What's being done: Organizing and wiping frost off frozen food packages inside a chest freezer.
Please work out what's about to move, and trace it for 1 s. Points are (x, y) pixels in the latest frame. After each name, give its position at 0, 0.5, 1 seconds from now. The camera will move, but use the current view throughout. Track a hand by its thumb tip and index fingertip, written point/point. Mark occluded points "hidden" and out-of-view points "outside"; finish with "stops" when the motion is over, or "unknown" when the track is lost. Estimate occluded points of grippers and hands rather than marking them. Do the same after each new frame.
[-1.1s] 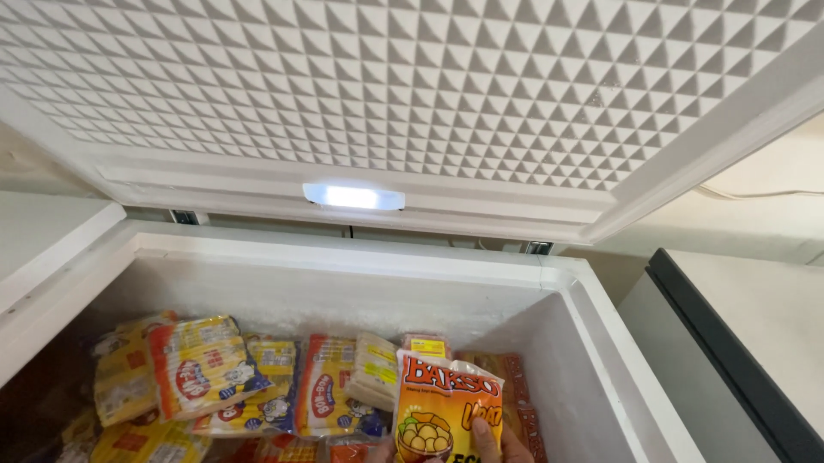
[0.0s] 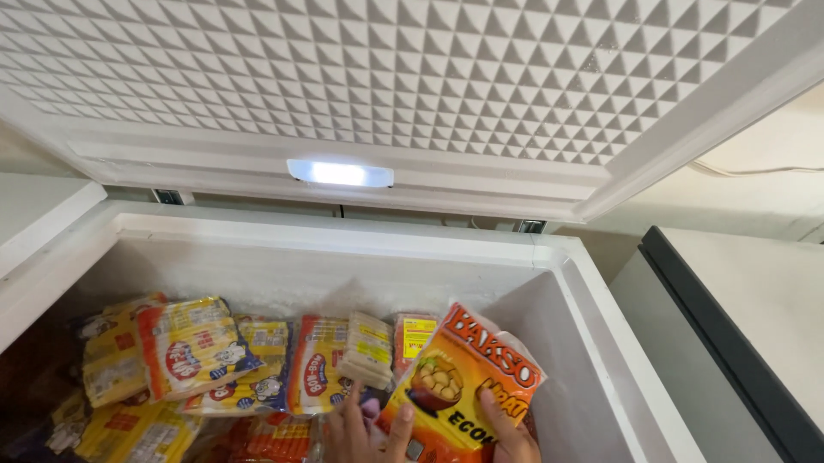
orange Bakso Urat meatball packet: (461, 392) (452, 406) (490, 455)
left hand: (409, 412)/(367, 382) (409, 430)/(396, 391) outside/(440, 445)
right hand: (487, 393)/(484, 364) (548, 390)/(508, 383) (538, 452)/(542, 456)

